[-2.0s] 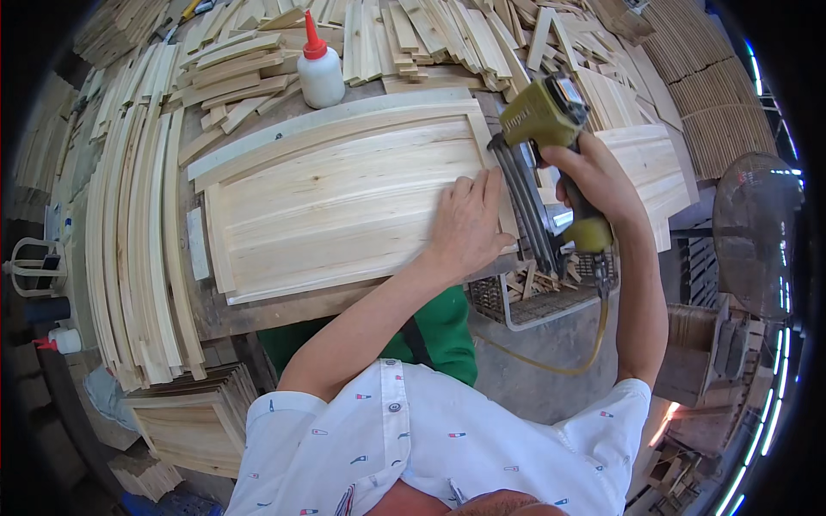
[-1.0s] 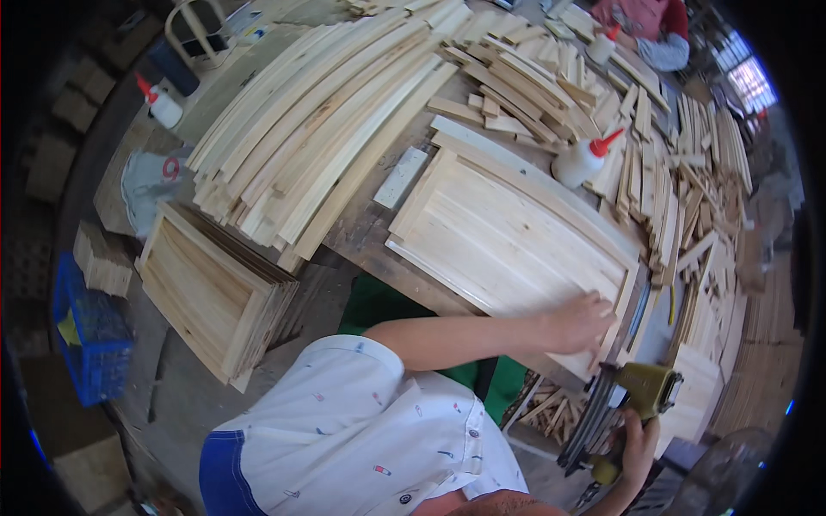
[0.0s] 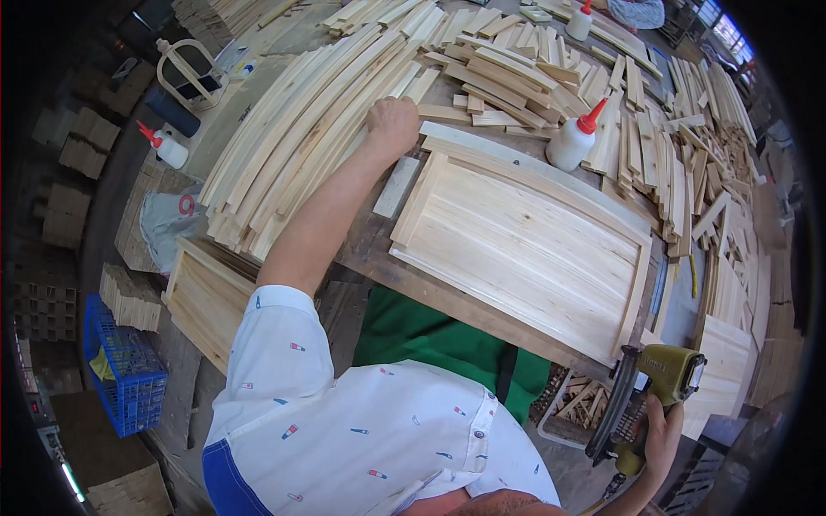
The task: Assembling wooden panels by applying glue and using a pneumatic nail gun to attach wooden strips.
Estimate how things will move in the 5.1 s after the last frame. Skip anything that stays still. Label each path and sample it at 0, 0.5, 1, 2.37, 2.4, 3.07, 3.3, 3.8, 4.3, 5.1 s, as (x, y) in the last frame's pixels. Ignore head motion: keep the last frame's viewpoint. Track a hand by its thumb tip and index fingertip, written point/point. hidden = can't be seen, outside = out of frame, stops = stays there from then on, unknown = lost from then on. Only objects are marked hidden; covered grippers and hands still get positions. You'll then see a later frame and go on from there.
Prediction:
olive green pneumatic nail gun: (652, 391) (654, 387) (660, 386) (648, 404) (649, 403) (670, 368) (664, 360) (662, 364) (673, 361) (485, 145)
long wooden strip: (374, 151) (469, 136) (491, 323) (493, 316) (494, 316) (496, 315) (481, 313) (476, 310) (479, 297) (484, 307)
left hand: (408, 120)/(402, 113) (473, 147)/(482, 117) (528, 343)/(554, 339) (536, 338)/(563, 331) (537, 339)/(563, 330) (491, 323)/(513, 282) (494, 326)/(513, 280) (492, 327)/(508, 280) (404, 273)/(415, 220) (410, 281)/(419, 230)
right hand: (655, 396)/(657, 394) (650, 398)/(646, 405) (658, 391)/(657, 393) (642, 412)/(643, 414) (643, 411)/(643, 414) (680, 363)/(671, 370) (679, 361)/(666, 371) (676, 364)/(665, 372) (682, 360)/(673, 368) (477, 146)/(488, 154)

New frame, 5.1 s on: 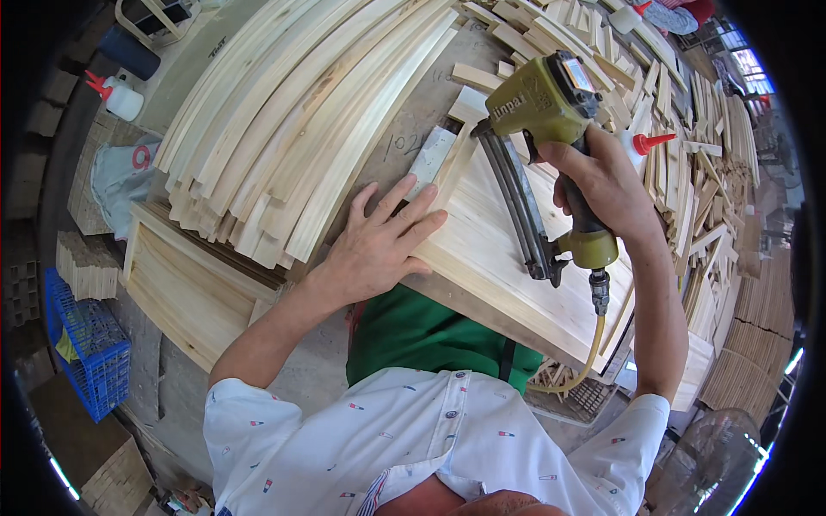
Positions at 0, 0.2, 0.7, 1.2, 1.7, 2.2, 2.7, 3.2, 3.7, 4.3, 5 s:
olive green pneumatic nail gun: (551, 144) (546, 145) (510, 238) (495, 263) (569, 333) (594, 364) (604, 381) (652, 371) (654, 315) (651, 330) (651, 330)
framed wooden panel: (536, 239) (536, 239) (536, 239) (536, 239) (536, 239) (536, 239) (536, 239) (536, 239) (536, 239) (537, 241) (402, 197)
long wooden strip: (488, 294) (487, 291) (483, 280) (472, 273) (484, 276) (483, 278) (488, 287) (499, 301) (499, 301) (499, 290) (307, 263)
left hand: (423, 273)/(440, 216) (423, 271)/(438, 215) (429, 266)/(429, 181) (433, 261)/(431, 178) (422, 260)/(429, 183) (418, 256)/(421, 183) (405, 251)/(410, 199) (386, 248)/(395, 199) (387, 249)/(394, 199) (471, 342)/(472, 309) (322, 334)/(309, 272)
right hand: (546, 146)/(546, 152) (543, 148)/(545, 155) (509, 259)/(516, 246) (493, 288)/(503, 270) (561, 349)/(568, 339) (584, 380)/(588, 374) (594, 392)/(596, 391) (642, 383)/(644, 377) (640, 325)/(658, 323) (628, 316)/(647, 306) (633, 286)/(660, 250)

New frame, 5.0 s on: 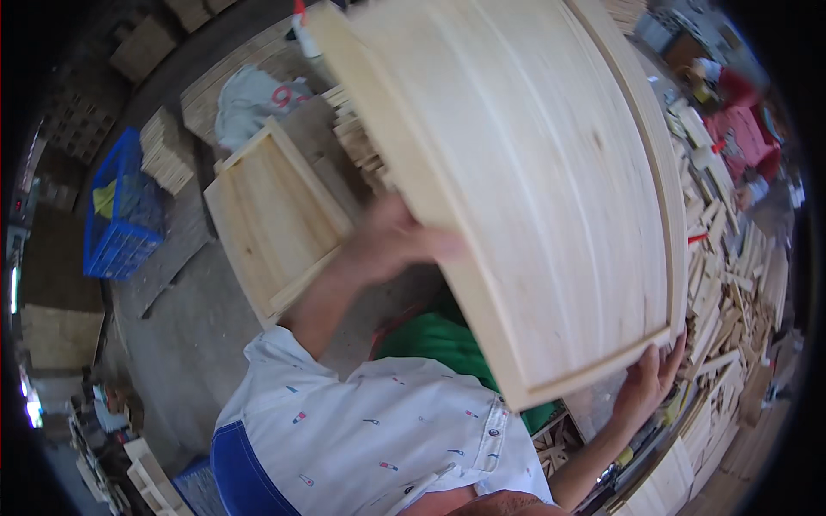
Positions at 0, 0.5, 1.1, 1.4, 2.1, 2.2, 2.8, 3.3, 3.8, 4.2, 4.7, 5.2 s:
framed wooden panel: (529, 193) (283, 237) (280, 210) (305, 203) stops
long wooden strip: (436, 213) (245, 287) (239, 253) hidden hidden hidden hidden hidden hidden hidden hidden hidden
plain wooden panel with a knot: (665, 484) (665, 484) (665, 484) (665, 484) (665, 484) (664, 483) (662, 470) (593, 324) (587, 318) (581, 313) stops
left hand: (450, 239)/(460, 199) (238, 252)/(236, 247) (240, 228)/(237, 223) (233, 234)/(229, 223) (655, 450)/(672, 436) (662, 448)/(677, 427) (678, 420)/(683, 403) (538, 163)/(533, 153) (536, 215)/(547, 196) (490, 263)/(511, 235) (560, 288)/(592, 257) (666, 267)/(675, 233)
right hand: (655, 348)/(681, 331) (387, 285)/(391, 276) (364, 266)/(373, 237) (359, 281)/(362, 279) (613, 501)/(613, 507) (613, 493)/(612, 500) (607, 502)/(614, 497) (592, 399)/(590, 386) (585, 398)/(575, 386) (584, 413)/(567, 403) (581, 403)/(573, 391) (583, 396)/(582, 382)

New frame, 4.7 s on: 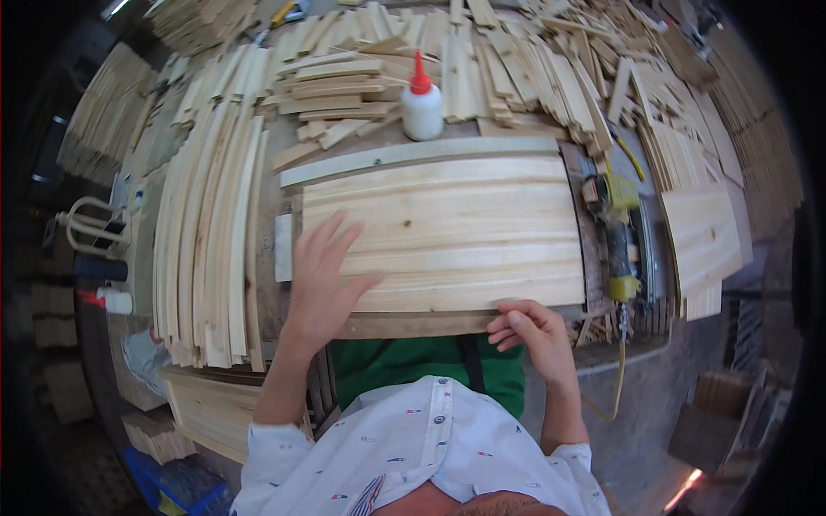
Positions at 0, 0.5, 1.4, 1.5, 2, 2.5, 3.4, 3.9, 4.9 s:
white glue bottle with red nozzle: (421, 107) (417, 107) (456, 211) (475, 187) (379, 132) (350, 134) (350, 134) (352, 135) (586, 142)
left hand: (370, 277)/(355, 228) (440, 118)/(410, 85) (443, 229)/(432, 212) (429, 275)/(401, 237) (330, 315)/(318, 292) (333, 317)/(320, 294) (332, 317)/(320, 295) (332, 317)/(319, 295) (322, 317)/(311, 294)
right hand: (513, 313)/(498, 307) (504, 309)/(494, 295) (496, 218)/(479, 194) (502, 196)/(487, 167) (375, 133)/(387, 108) (339, 134)/(366, 108) (337, 136)/(366, 109) (339, 135)/(363, 113) (582, 134)/(602, 126)

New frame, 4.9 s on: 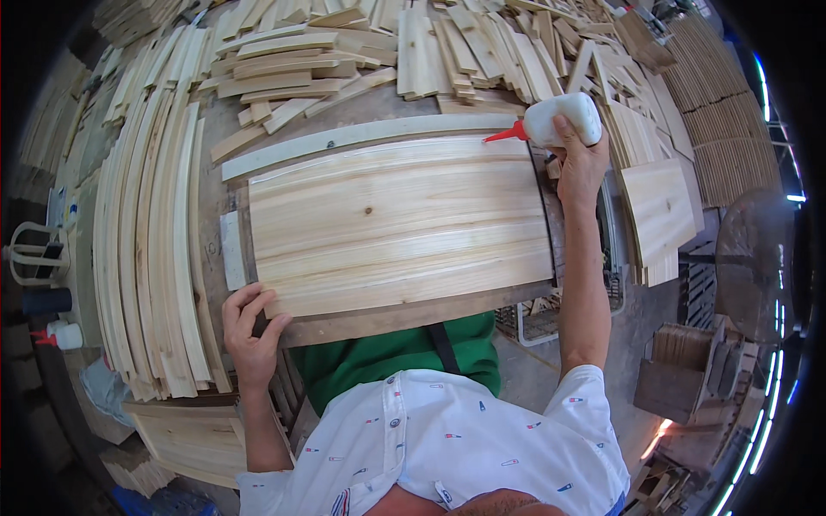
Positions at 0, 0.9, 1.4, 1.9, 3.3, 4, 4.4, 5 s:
white glue bottle with red nozzle: (558, 123) (598, 175) (614, 246) (359, 131) (339, 266) (545, 271) (616, 272) (477, 129)
left hand: (284, 318)/(271, 295) (281, 315)/(266, 291) (275, 313)/(261, 288) (283, 317)/(267, 286) (272, 312)/(254, 271) (260, 314)/(248, 278) (250, 320)/(240, 285) (175, 298)/(153, 275)
right hand: (557, 115)/(574, 108) (596, 171)/(620, 164) (614, 245)/(634, 233) (362, 132)/(382, 95) (341, 274)/(366, 213) (545, 284)/(575, 245) (623, 279)/(639, 260) (473, 131)/(481, 99)

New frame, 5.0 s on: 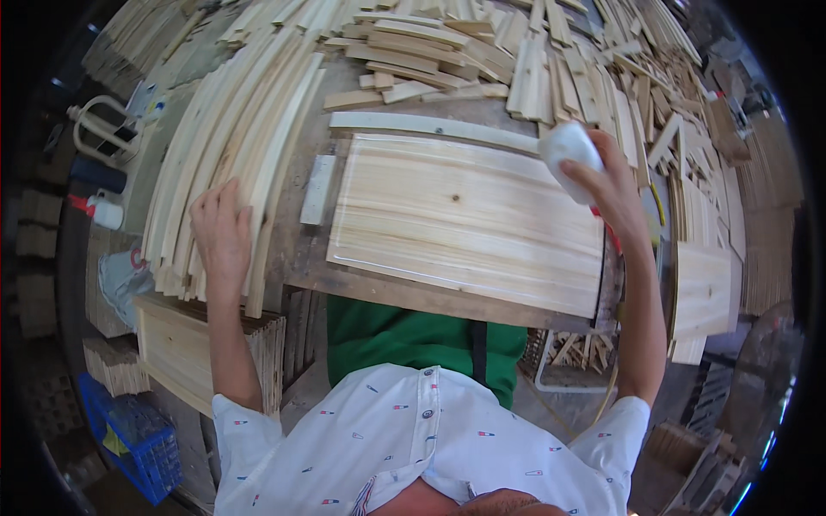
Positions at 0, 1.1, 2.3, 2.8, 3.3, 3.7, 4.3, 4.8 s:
olive green pneumatic nail gun: (640, 255) (640, 255) (637, 251) (664, 256) (652, 214) (652, 210) (502, 144) (411, 121)
white glue bottle with red nozzle: (573, 163) (502, 95) stops
curved wooden strip: hidden (241, 132) (488, 145) (485, 147) (481, 150) (480, 149) (446, 143) (452, 142)
left hand: (245, 210)/(233, 180) (245, 140)/(245, 127) (496, 159)/(505, 150) (503, 160)/(512, 153) (502, 163)/(512, 155) (494, 161)/(506, 149) (351, 141)/(351, 128) (356, 141)/(357, 127)
right hand: (570, 162)/(582, 139) (490, 198)/(490, 178) (627, 265)/(648, 254) (654, 259)/(662, 257) (650, 206)/(649, 214) (652, 203)/(650, 211) (497, 148)/(504, 155) (399, 124)/(415, 128)

